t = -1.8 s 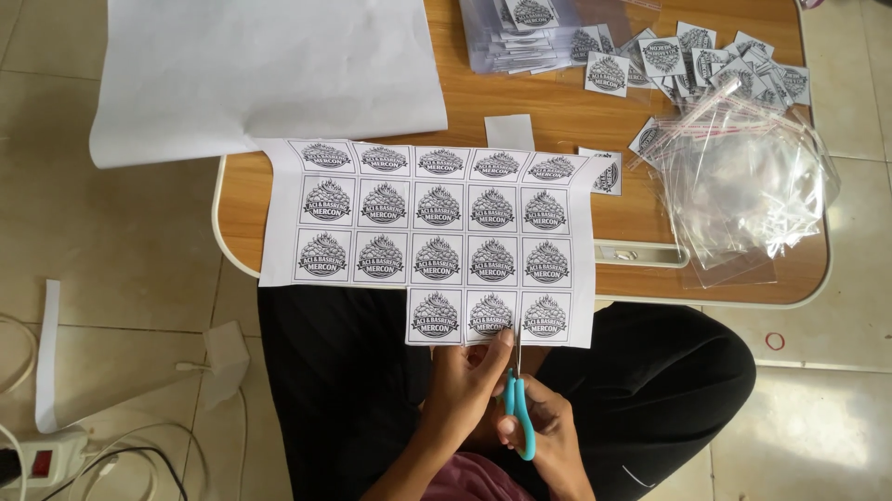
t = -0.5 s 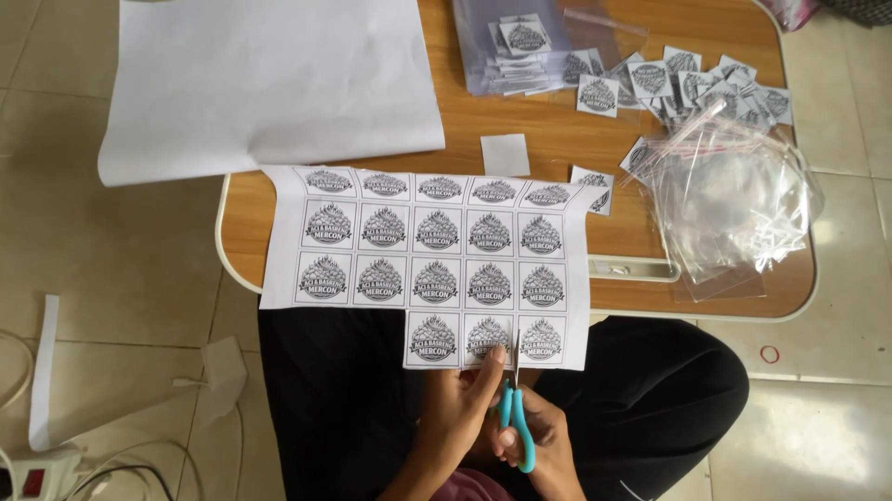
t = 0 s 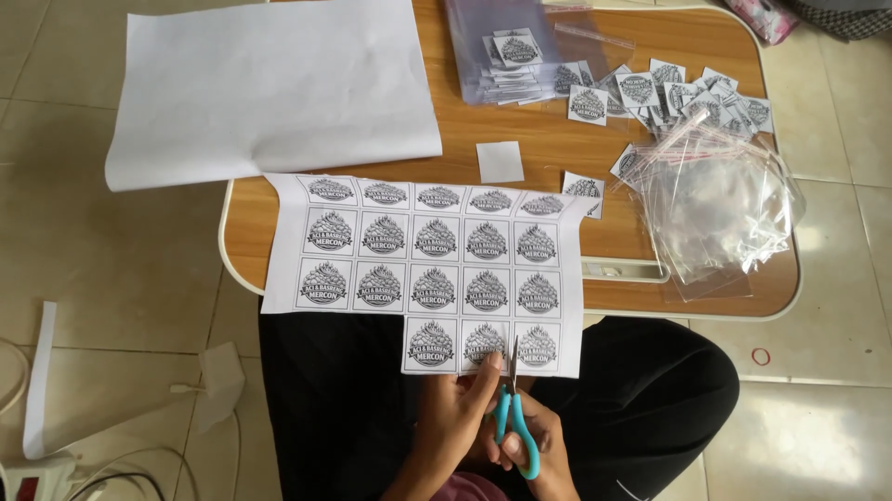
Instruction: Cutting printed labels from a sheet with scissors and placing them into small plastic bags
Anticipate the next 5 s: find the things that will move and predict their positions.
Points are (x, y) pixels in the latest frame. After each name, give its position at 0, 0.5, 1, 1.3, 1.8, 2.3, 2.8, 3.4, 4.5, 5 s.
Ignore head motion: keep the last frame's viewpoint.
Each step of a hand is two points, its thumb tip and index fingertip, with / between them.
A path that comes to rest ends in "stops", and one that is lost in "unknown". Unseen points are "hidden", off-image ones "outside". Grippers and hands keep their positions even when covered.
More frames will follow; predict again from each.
printed label sheet: (431, 264) (438, 270) (435, 269) (437, 273) (435, 274) (392, 248) (389, 245) (395, 252) stops
teal-handled scissors: (513, 409) (515, 405) (511, 402) (513, 402) (512, 403) (502, 432) (536, 426) (527, 410) (523, 410) (519, 411)
left hand: (500, 364)/(500, 364) (502, 369)/(503, 365) (499, 369)/(501, 369) (500, 375)/(500, 382) (499, 375)/(496, 372) (462, 344)/(466, 356) (521, 356)/(523, 350) (518, 354)/(519, 362) stops
right hand: (501, 433)/(482, 408) (501, 426)/(491, 411) (490, 429)/(489, 413) (502, 427)/(492, 418) (490, 427)/(488, 412) (494, 462)/(475, 435) (527, 449)/(503, 423) (517, 430)/(494, 408) (510, 431)/(492, 407) (500, 436)/(495, 410)

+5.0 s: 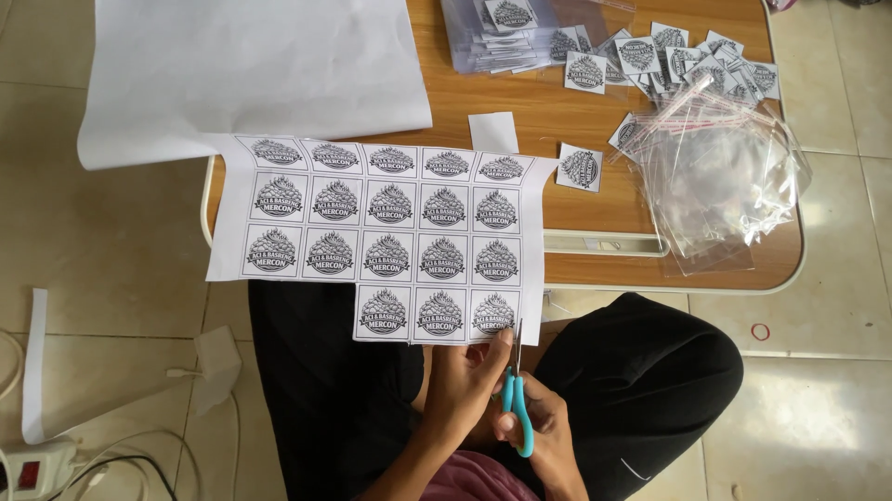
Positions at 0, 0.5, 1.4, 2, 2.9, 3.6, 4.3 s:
printed label sheet: (385, 232) (384, 233) (389, 239) (385, 241) (392, 253) (387, 255) (391, 249)
right hand: (496, 416)/(491, 389) (488, 415)/(487, 394) (496, 417)/(489, 391) (492, 421)/(493, 401) stops

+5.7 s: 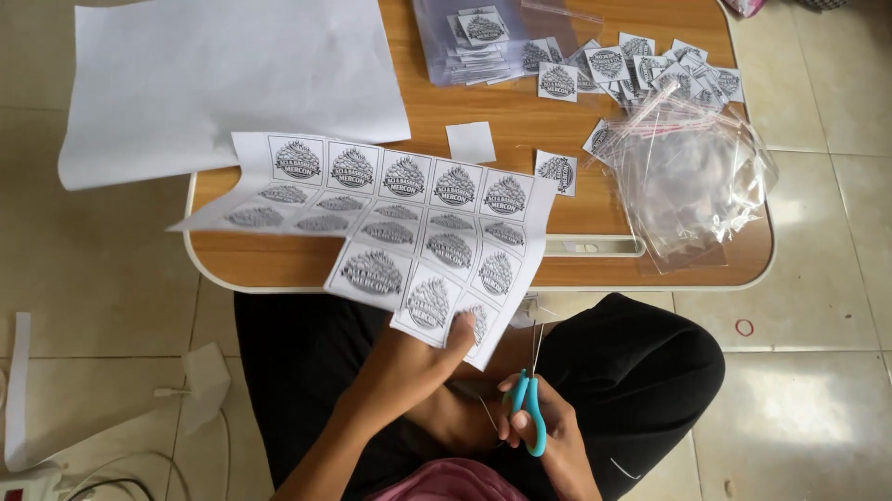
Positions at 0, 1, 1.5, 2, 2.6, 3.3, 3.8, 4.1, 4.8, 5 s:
printed label sheet: (397, 230) (593, 192) (508, 238) (515, 236) (511, 227) (504, 233) stops
teal-handled scissors: (531, 394) (528, 395) (518, 436) (500, 418) (502, 443) (502, 443) (499, 438) stops
left hand: (465, 328)/(467, 292) (571, 285)/(564, 270) (443, 323)/(429, 259) (474, 397)/(469, 378) (469, 386)/(464, 349) (473, 383)/(479, 389) (471, 380)/(476, 387) (480, 383)/(479, 394) (475, 380)/(475, 387) (472, 382)/(475, 397)
right hand: (512, 409)/(499, 390) (509, 412)/(499, 389) (497, 420)/(491, 411) (482, 417)/(478, 392) (506, 478)/(477, 446) (488, 482)/(475, 449) (490, 480)/(472, 443) (482, 469)/(468, 439) (473, 472)/(474, 441) (471, 472)/(473, 440)

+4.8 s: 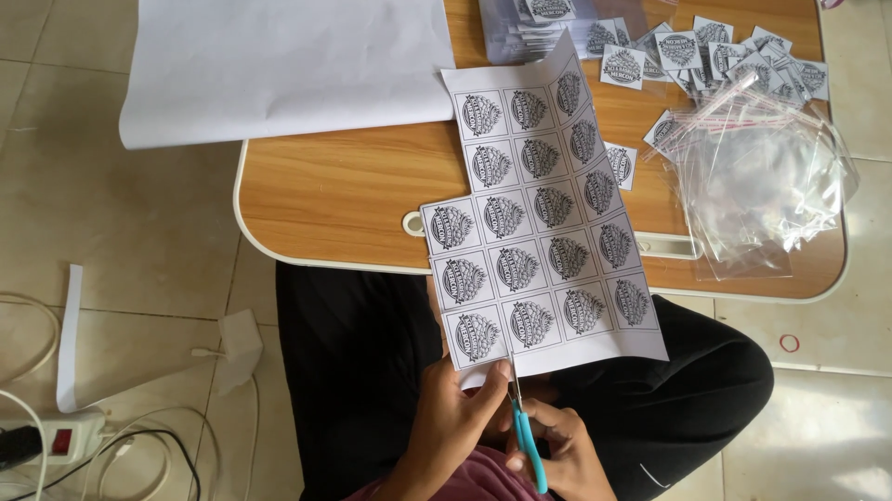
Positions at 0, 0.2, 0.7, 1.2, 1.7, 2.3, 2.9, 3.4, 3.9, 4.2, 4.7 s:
printed label sheet: (548, 224) (554, 227) (562, 233) (566, 236) (567, 235) (569, 239) (572, 244) stops
left hand: (511, 371)/(510, 378) (508, 373)/(509, 388) (508, 382)/(515, 384) (510, 382)/(514, 389) (508, 381)/(511, 376) (496, 368)/(493, 371) (497, 373)/(494, 375) (501, 373)/(500, 364) (496, 380)/(500, 364) stops
right hand: (501, 462)/(502, 431) (497, 462)/(500, 430) (513, 463)/(496, 430) (505, 461)/(499, 429) (501, 458)/(498, 424) (513, 469)/(501, 431) (512, 466)/(501, 428) (508, 463)/(500, 428) (511, 463)/(498, 420) (514, 462)/(498, 420) (511, 469)/(504, 410)

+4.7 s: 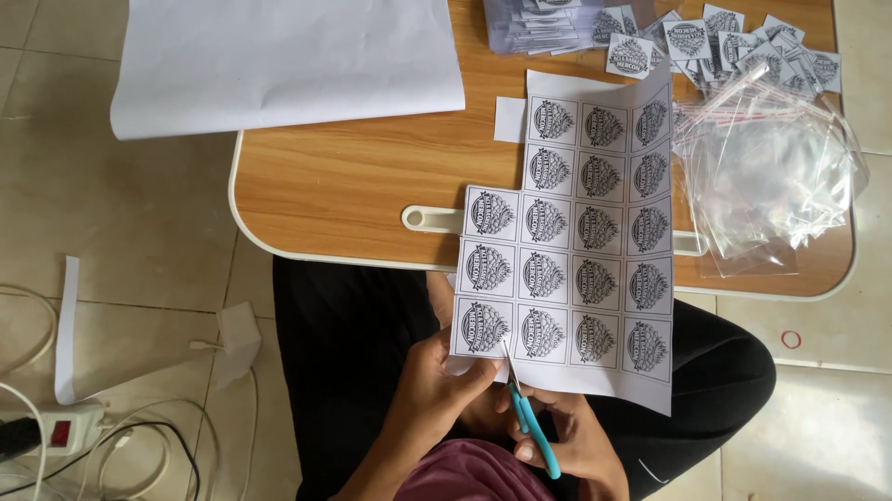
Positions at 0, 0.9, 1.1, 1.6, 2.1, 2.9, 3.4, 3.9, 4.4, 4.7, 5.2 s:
small white paper scrap: (468, 366) (443, 313) stops
left hand: (496, 367)/(500, 354) (478, 355)/(490, 341) (464, 330)/(481, 338) (511, 337)/(511, 340) (514, 350)/(512, 355) (513, 346)/(507, 361) (511, 348)/(505, 360) (509, 335)/(504, 347) (513, 340)/(507, 352) stops
right hand: (512, 460)/(506, 401) (515, 441)/(508, 397) (512, 442)/(507, 399) (512, 447)/(495, 417) (511, 442)/(499, 411) (509, 443)/(503, 412) (501, 443)/(501, 417) (517, 451)/(503, 422) (512, 446)/(502, 416) (508, 442)/(503, 415) (506, 442)/(500, 417)

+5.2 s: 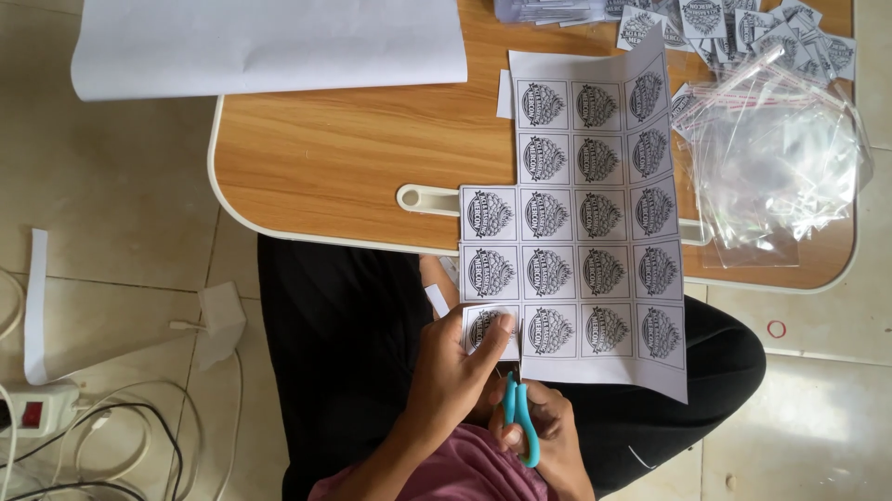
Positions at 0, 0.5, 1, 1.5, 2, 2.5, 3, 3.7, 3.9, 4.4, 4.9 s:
printed label sheet: (580, 225) (583, 230) (581, 228) (579, 228) (583, 235) (581, 236) (578, 234) (575, 233) (572, 233) (573, 235) (565, 238)
left hand: (510, 325)/(501, 343) (510, 330)/(503, 345) (509, 330)/(503, 344) (511, 327)/(504, 341) (516, 332)/(509, 345) (513, 333)/(504, 346) (507, 332)/(501, 342) (504, 333)/(500, 335) (501, 332)/(495, 334) (501, 332)/(498, 340) (488, 331)/(488, 322)
right hand: (498, 431)/(492, 403) (511, 433)/(492, 402) (499, 430)/(491, 400) (496, 429)/(494, 402) (507, 423)/(492, 395) (494, 422)/(493, 396) (494, 420)/(492, 399) (490, 418)/(489, 393) (489, 422)/(488, 396) (503, 426)/(490, 394) (495, 426)/(492, 380)

